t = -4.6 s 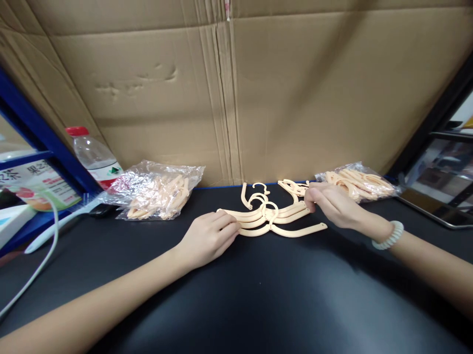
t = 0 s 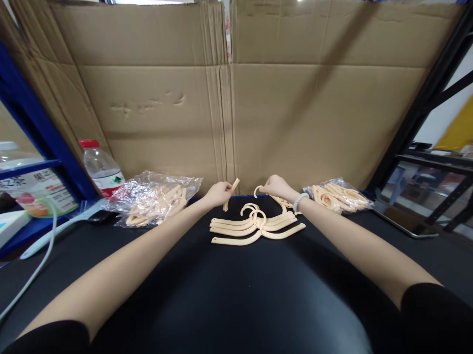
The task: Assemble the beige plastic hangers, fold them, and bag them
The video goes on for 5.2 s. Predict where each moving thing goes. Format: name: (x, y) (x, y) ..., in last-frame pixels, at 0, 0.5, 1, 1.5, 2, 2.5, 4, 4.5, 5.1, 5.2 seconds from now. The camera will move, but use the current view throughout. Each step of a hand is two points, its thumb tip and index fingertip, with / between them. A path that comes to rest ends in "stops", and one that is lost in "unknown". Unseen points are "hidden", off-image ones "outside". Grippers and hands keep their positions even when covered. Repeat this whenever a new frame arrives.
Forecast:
beige hanger arm: (230, 193) (235, 231) (232, 235) (235, 241) (233, 234) (230, 232) (221, 228) (230, 234) stops
beige hanger hook: (258, 190) (272, 216) (267, 219) (267, 223) (265, 222) (274, 230) (263, 211) (261, 224) (248, 234) (244, 234)
beige hanger arm: (280, 204) (280, 204) (280, 204) (280, 204) (280, 204) (280, 204) (271, 192) (257, 213) (259, 212) (265, 210)
left hand: (238, 190)/(236, 191) (236, 224)/(232, 226) (245, 239)/(239, 236) (248, 245)/(244, 243) (247, 238)/(239, 229) (242, 231)/(235, 229) (234, 224)/(225, 226) (245, 232)/(237, 231) (243, 230)/(241, 241) (239, 227)/(240, 240)
right hand: (258, 189)/(264, 192) (262, 235)/(267, 231) (262, 239)/(259, 241) (261, 241)/(260, 242) (263, 233)/(258, 236) (288, 197)/(282, 193) (287, 196)/(281, 197) (262, 230)/(265, 241) (269, 226)/(267, 215) (266, 232)/(263, 224)

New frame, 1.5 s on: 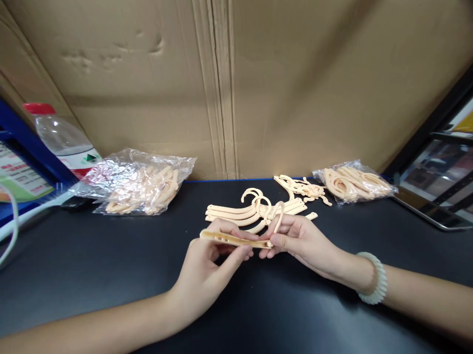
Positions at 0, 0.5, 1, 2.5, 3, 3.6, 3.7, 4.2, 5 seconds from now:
beige hanger arm: (234, 240) (231, 230) (227, 226) (215, 222) (226, 229) (228, 234) (225, 234) (234, 232) (221, 236)
beige hanger hook: (277, 217) (275, 216) (285, 226) (270, 200) (269, 218) (251, 231) (245, 230) (266, 233) (245, 239)
beige hanger arm: (286, 186) (286, 186) (286, 186) (280, 175) (262, 202) (264, 202) (274, 199) (267, 209) (274, 215)
left hand: (251, 245)/(245, 242) (249, 234)/(239, 222) (243, 225)/(233, 221) (232, 216)/(221, 217) (246, 228)/(236, 224) (244, 225)/(242, 237) (239, 222)/(239, 235) (263, 248)/(249, 247) (259, 250)/(257, 250)
right hand: (267, 240)/(265, 238) (271, 229)/(264, 231) (302, 182)/(293, 177) (303, 182)/(293, 182) (270, 225)/(272, 238) (279, 220)/(274, 205) (274, 228)/(269, 216) (270, 233)/(263, 238) (265, 241)/(259, 231)

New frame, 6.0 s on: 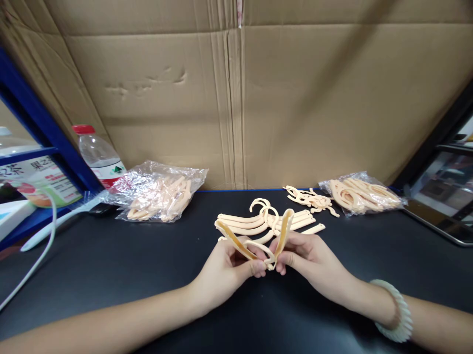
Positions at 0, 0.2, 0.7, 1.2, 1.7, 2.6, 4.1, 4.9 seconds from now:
stack of beige plastic hangers: (262, 219) (262, 219) (262, 219) (262, 219) (262, 219) (262, 219) (257, 199) (255, 198)
beige plastic hanger: (272, 231) (272, 231) (272, 231) (272, 231) (272, 231) (272, 231) (261, 205) (258, 205)
beige hanger arm: (239, 244) (237, 237) (225, 226) (241, 238) (254, 257) (257, 249) (243, 215) (240, 214)
beige hanger hook: (259, 247) (268, 240) (243, 213) (269, 220) (279, 246) (274, 219) (260, 195) (259, 197)
beige hanger arm: (283, 236) (283, 233) (286, 229) (297, 239) (300, 249) (304, 246) (276, 215) (273, 215)
left hand: (272, 264)/(268, 265) (271, 261)/(266, 262) (254, 235)/(240, 238) (232, 220)/(225, 219) (246, 235)/(244, 239) (250, 251)/(256, 254) (254, 232)/(243, 203) (240, 218)/(238, 195)
right hand: (274, 255)/(270, 256) (271, 259)/(271, 258) (289, 226)/(293, 222) (306, 241)/(314, 232) (312, 252)/(319, 251) (309, 228)/(312, 237) (273, 219)/(265, 203) (279, 215)/(270, 206)

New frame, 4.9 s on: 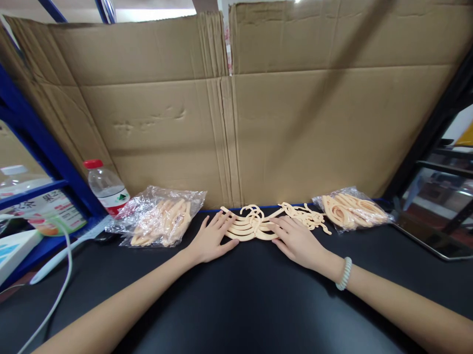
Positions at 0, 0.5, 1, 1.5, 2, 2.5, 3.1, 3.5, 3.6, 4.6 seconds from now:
beige plastic hanger: (255, 228) (255, 228) (258, 229) (263, 232) (265, 233) (264, 233) (261, 229) (261, 229) (261, 228) (255, 226)
beige hanger arm: (239, 237) (239, 237) (241, 237) (244, 242) (235, 238) (247, 244) (245, 239) (245, 241) (245, 241) hidden
beige hanger hook: (256, 219) (256, 220) (260, 219) (265, 224) (266, 224) (265, 225) (263, 221) (263, 221) (263, 221) hidden
beige hanger arm: (270, 236) (267, 244) (272, 235) (286, 247) (286, 250) (287, 250) (282, 249) (281, 250) (282, 251) (275, 241)
left hand: (238, 241)/(236, 217) (239, 242)/(237, 217) (237, 242)/(241, 222) (236, 241)/(242, 223) (254, 270)/(261, 260) (243, 249)/(248, 243) (241, 240)/(243, 242) (241, 241)/(245, 240) (241, 242)/(246, 241) (239, 253)/(249, 252)
right hand: (275, 237)/(267, 228) (270, 247)/(271, 250) (281, 230)/(273, 232) (304, 209)/(297, 209) (301, 217)/(298, 216) (302, 217)/(302, 216) (293, 230)/(294, 226) (291, 228)/(292, 227) (291, 226)/(291, 228) (280, 234)/(284, 239)

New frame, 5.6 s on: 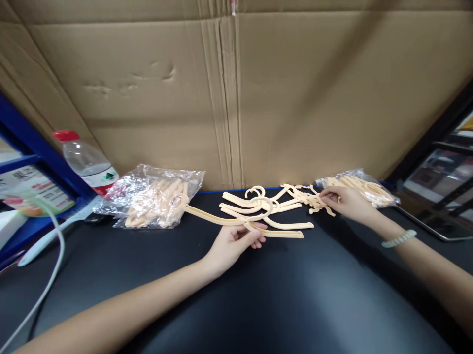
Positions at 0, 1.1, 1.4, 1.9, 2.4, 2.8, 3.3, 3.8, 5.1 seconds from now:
beige plastic hanger: (245, 224) (244, 220) (239, 217) (239, 219) (240, 221) (240, 221) (234, 214) (233, 219) (257, 240)
small beige hanger clip: (319, 197) (308, 182) (308, 183) (300, 213) (297, 217) (298, 217) (301, 218) (306, 221) (320, 230)
left hand: (265, 230)/(267, 230) (260, 226)/(264, 226) (254, 221)/(258, 222) (256, 223)/(259, 224) (258, 226)/(261, 226) (258, 225)/(260, 227) (251, 217)/(252, 221) (250, 222)/(252, 224) (252, 246)/(259, 247)
right hand: (321, 196)/(320, 200) (324, 185)/(318, 187) (302, 210)/(302, 201) (296, 220)/(299, 222) (293, 227)/(297, 228) (293, 226)/(299, 226) (291, 221)/(292, 220) (313, 219)/(312, 218) (324, 221)/(332, 222)

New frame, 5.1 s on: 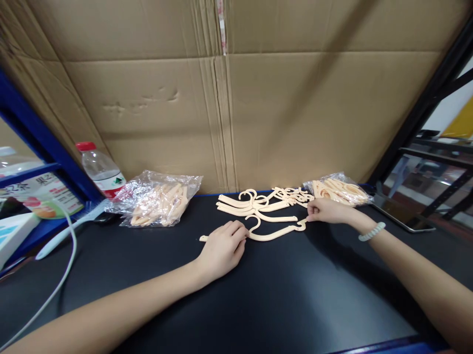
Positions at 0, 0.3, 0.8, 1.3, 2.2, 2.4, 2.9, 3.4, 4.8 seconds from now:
beige hanger arm: (236, 212) (236, 212) (236, 212) (236, 212) (234, 210) (236, 207) (230, 209) (227, 209) (226, 209)
beige hanger hook: (260, 201) (260, 201) (260, 201) (260, 201) (258, 194) (258, 185) (251, 177) (247, 175) (247, 176)
beige hanger arm: (276, 219) (276, 219) (276, 219) (276, 219) (273, 211) (274, 206) (272, 208) stops
left hand: (242, 238)/(248, 239) (243, 241)/(250, 238) (242, 236)/(248, 238) (224, 213)/(231, 213) (222, 209)/(225, 211) (223, 208)/(225, 208) (218, 214)/(218, 211) stops
right hand: (307, 218)/(314, 219) (301, 193)/(302, 198) unknown

